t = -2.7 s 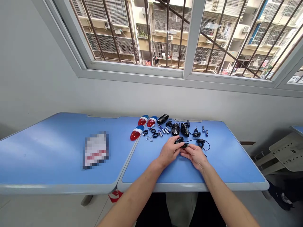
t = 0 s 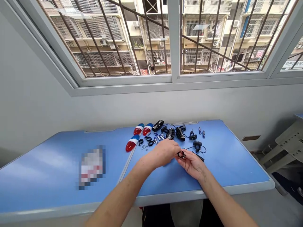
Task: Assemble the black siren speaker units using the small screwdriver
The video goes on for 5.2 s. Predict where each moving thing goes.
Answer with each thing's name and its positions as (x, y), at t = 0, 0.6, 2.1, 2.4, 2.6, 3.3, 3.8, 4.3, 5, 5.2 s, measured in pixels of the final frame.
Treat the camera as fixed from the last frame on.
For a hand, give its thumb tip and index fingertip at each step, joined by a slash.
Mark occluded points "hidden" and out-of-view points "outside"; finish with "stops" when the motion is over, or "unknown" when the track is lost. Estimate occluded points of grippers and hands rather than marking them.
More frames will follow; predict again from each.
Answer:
black ring mounting clamp: (181, 154) (182, 159) (147, 172) (147, 172) (148, 171) (149, 167) (151, 168) (136, 163) (137, 152) (137, 151)
left hand: (175, 152)/(175, 157) (174, 158)/(176, 161) (146, 174)/(151, 173) (147, 175)/(152, 172) (147, 175)/(152, 172) (148, 171)/(153, 167) (148, 173)/(153, 165) (138, 166)/(141, 159) (139, 153)/(137, 151) (138, 153)/(137, 152)
right hand: (181, 153)/(180, 151) (181, 154)/(181, 155) (144, 143)/(141, 144) (144, 145)/(142, 147) (144, 145)/(142, 147) (155, 169)/(152, 165) (158, 167)/(153, 166) (143, 160)/(139, 159) (152, 167)/(147, 166) (151, 167)/(147, 166)

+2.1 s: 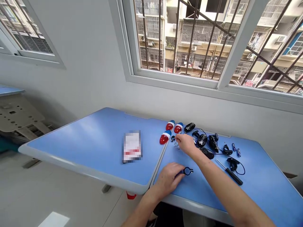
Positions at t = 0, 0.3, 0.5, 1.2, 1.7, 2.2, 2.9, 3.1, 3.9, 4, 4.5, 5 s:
black oval siren speaker: (207, 153) (207, 153) (207, 153) (207, 153) (207, 153) (207, 153) (207, 153) (207, 153) (207, 153) (206, 153) (203, 156) (203, 162)
black ring mounting clamp: (187, 171) (186, 170) (187, 170) (189, 166) (189, 168) (174, 157) (170, 146) (171, 145) stops
left hand: (184, 172)/(188, 172) (183, 173)/(188, 172) (183, 173)/(188, 171) (185, 169)/(188, 167) (186, 172)/(190, 166) (174, 160)/(177, 154) (170, 147)/(169, 145) (170, 147)/(169, 145) (206, 163)/(211, 148) (205, 160)/(210, 149) (202, 160)/(207, 152) (202, 169)/(207, 159)
right hand: (178, 140)/(174, 139) (177, 141)/(173, 142) (176, 141)/(173, 142) (193, 171)/(189, 164) (191, 169)/(186, 165) (177, 156)/(173, 154) (184, 166)/(179, 163) (184, 166)/(179, 163) (228, 169)/(221, 166) (232, 174)/(226, 168) (235, 176)/(231, 167) (244, 169)/(238, 169)

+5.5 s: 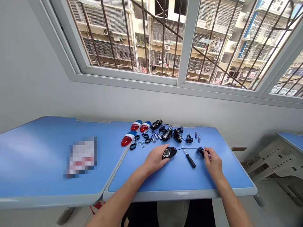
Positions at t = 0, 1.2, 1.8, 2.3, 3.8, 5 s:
small black-handled screwdriver: (190, 160) (190, 160) (190, 160) (190, 160) (187, 137) (182, 142)
black wired siren button switch: (201, 152) (197, 156) (194, 175) stops
left hand: (168, 159)/(171, 147) (170, 158)/(170, 149) (168, 157)/(172, 147) (170, 156)/(172, 147) (172, 158)/(173, 152) (171, 160)/(174, 153)
right hand: (205, 150)/(203, 152) (197, 167)/(194, 166) (174, 184)/(170, 181) (171, 181)/(167, 180) (192, 131)/(190, 128) (184, 144)/(183, 137)

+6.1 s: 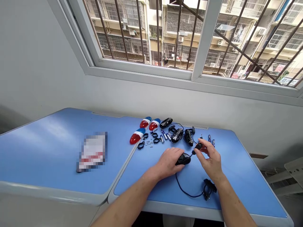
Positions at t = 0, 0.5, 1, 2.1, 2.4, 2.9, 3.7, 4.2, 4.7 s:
right hand: (197, 149)/(197, 140) (196, 152)/(193, 146) (195, 149)/(194, 141) stops

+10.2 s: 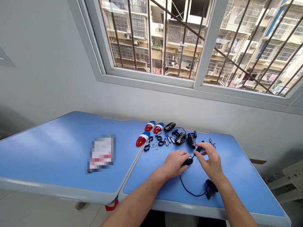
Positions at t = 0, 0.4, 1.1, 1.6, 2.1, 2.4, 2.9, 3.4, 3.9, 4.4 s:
black oval siren speaker: (187, 161) (188, 160) (188, 161) (188, 161) (188, 160) (188, 161) (188, 161) (184, 155) stops
small black-handled screwdriver: (198, 151) (199, 150) (198, 150) (201, 151) (201, 153) (203, 154) (203, 155) (201, 157) (198, 159) (199, 153)
left hand: (186, 166)/(189, 160) (186, 165)/(189, 160) (186, 165)/(190, 159) (186, 165)/(190, 159) (186, 165)/(190, 160) (186, 166)/(190, 160) (186, 166)/(189, 161) (182, 159)/(185, 156) (181, 158)/(184, 154) (184, 161)/(186, 156)
right hand: (197, 151)/(197, 145) (201, 151)/(198, 143) (200, 152)/(199, 144) (202, 151)/(202, 143) (201, 152)/(198, 146) (206, 155)/(202, 147) (204, 153)/(200, 146) (204, 157)/(200, 153) (202, 161)/(195, 155) (200, 155)/(198, 149)

